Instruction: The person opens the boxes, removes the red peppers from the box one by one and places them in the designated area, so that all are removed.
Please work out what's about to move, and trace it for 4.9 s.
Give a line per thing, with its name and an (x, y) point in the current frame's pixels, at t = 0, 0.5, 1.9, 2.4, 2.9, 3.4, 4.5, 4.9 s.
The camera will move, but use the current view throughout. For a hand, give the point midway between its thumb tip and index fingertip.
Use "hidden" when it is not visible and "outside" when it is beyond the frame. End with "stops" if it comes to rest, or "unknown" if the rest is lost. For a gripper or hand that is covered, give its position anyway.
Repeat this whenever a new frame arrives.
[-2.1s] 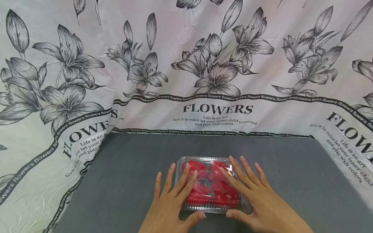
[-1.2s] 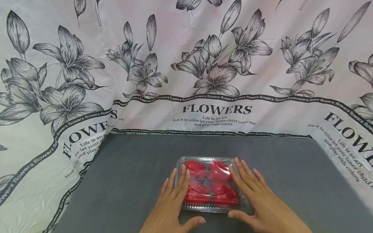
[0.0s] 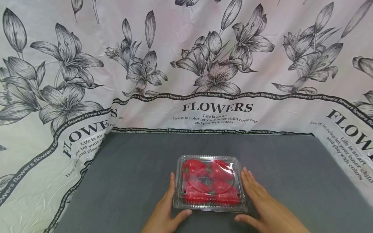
right hand: (239, 192) (239, 193) (240, 190) (241, 189) (240, 189) (241, 188) (240, 180) (245, 174)

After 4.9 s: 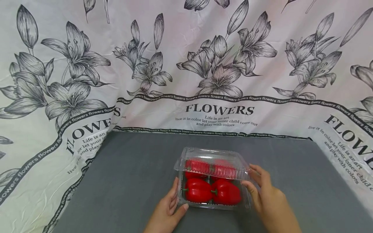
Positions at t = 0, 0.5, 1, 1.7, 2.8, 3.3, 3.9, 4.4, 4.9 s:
clear plastic clamshell box: (213, 178) (214, 178) (213, 177) (214, 174) (214, 171) (214, 169) (214, 168) stops
right hand: (248, 175) (251, 166) (251, 160) (250, 154) (247, 149) (246, 149) (244, 149) stops

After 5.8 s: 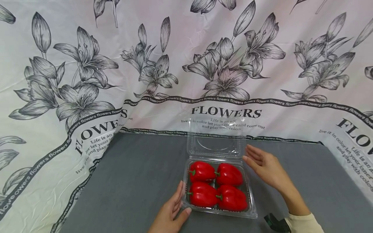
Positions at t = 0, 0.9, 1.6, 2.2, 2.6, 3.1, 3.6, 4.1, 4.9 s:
right hand: (247, 151) (245, 155) (244, 158) (230, 170) (228, 172) (227, 172) (227, 174) (228, 172) (229, 170)

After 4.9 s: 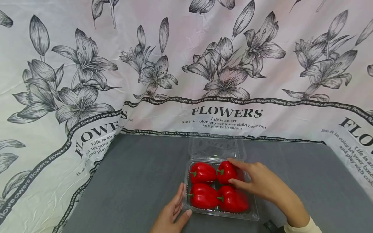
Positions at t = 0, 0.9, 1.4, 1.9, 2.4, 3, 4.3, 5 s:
red bell pepper: (230, 173) (237, 168) (248, 163) (259, 160) (264, 160) stops
right hand: (230, 171) (239, 166) (250, 160) (263, 159) (267, 158) (268, 159) (263, 159) (262, 156)

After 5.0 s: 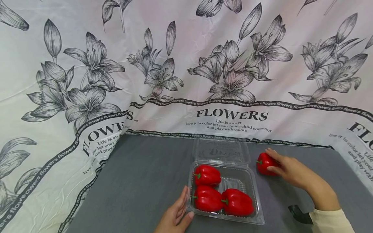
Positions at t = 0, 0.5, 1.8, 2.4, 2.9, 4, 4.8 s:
right hand: (267, 160) (268, 161) (242, 198) (239, 203) (238, 202) stops

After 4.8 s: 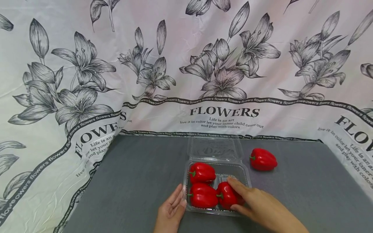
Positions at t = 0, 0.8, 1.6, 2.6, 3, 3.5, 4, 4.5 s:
red bell pepper: (231, 195) (230, 190) (234, 183) (250, 170) (257, 166) (268, 163) (278, 160) (286, 159)
right hand: (232, 195) (232, 190) (237, 181) (255, 171) (259, 167) (272, 164) (282, 160) (289, 157)

